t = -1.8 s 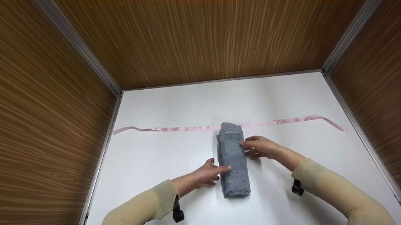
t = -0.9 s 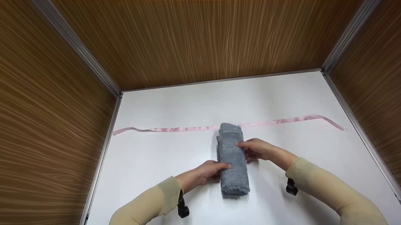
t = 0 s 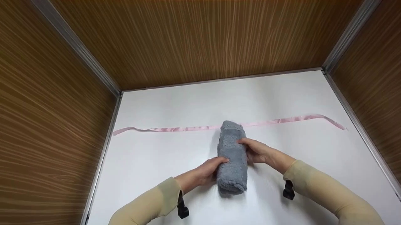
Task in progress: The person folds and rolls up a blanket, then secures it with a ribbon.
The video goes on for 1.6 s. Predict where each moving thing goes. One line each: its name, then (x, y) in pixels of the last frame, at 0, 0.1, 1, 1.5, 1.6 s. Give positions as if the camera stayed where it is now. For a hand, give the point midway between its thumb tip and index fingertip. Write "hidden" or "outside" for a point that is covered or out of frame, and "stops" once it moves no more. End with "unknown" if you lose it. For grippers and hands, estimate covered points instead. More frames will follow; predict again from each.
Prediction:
rolled gray blanket: (232, 156) (232, 155) (233, 138) (232, 129) (232, 129)
left hand: (233, 158) (232, 157) (231, 151) (231, 143) (231, 142)
right hand: (240, 142) (240, 141) (237, 114) (238, 105) (238, 105)

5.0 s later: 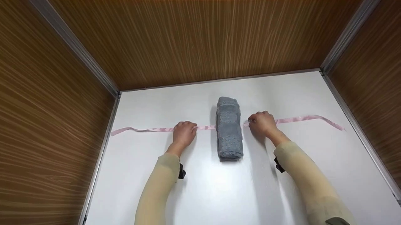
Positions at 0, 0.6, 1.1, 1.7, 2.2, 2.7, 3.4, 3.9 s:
left hand: (200, 125) (193, 127) (193, 124) (186, 131) (171, 135) (158, 138) (149, 135) (149, 127)
right hand: (253, 120) (254, 123) (254, 122) (264, 125) (285, 123) (304, 124) (319, 120) (313, 99)

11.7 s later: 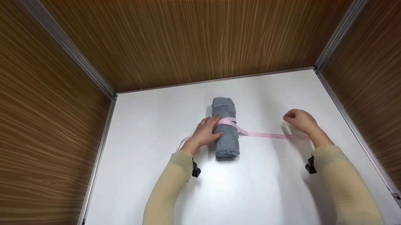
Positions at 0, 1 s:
right hand: (287, 116) (244, 121)

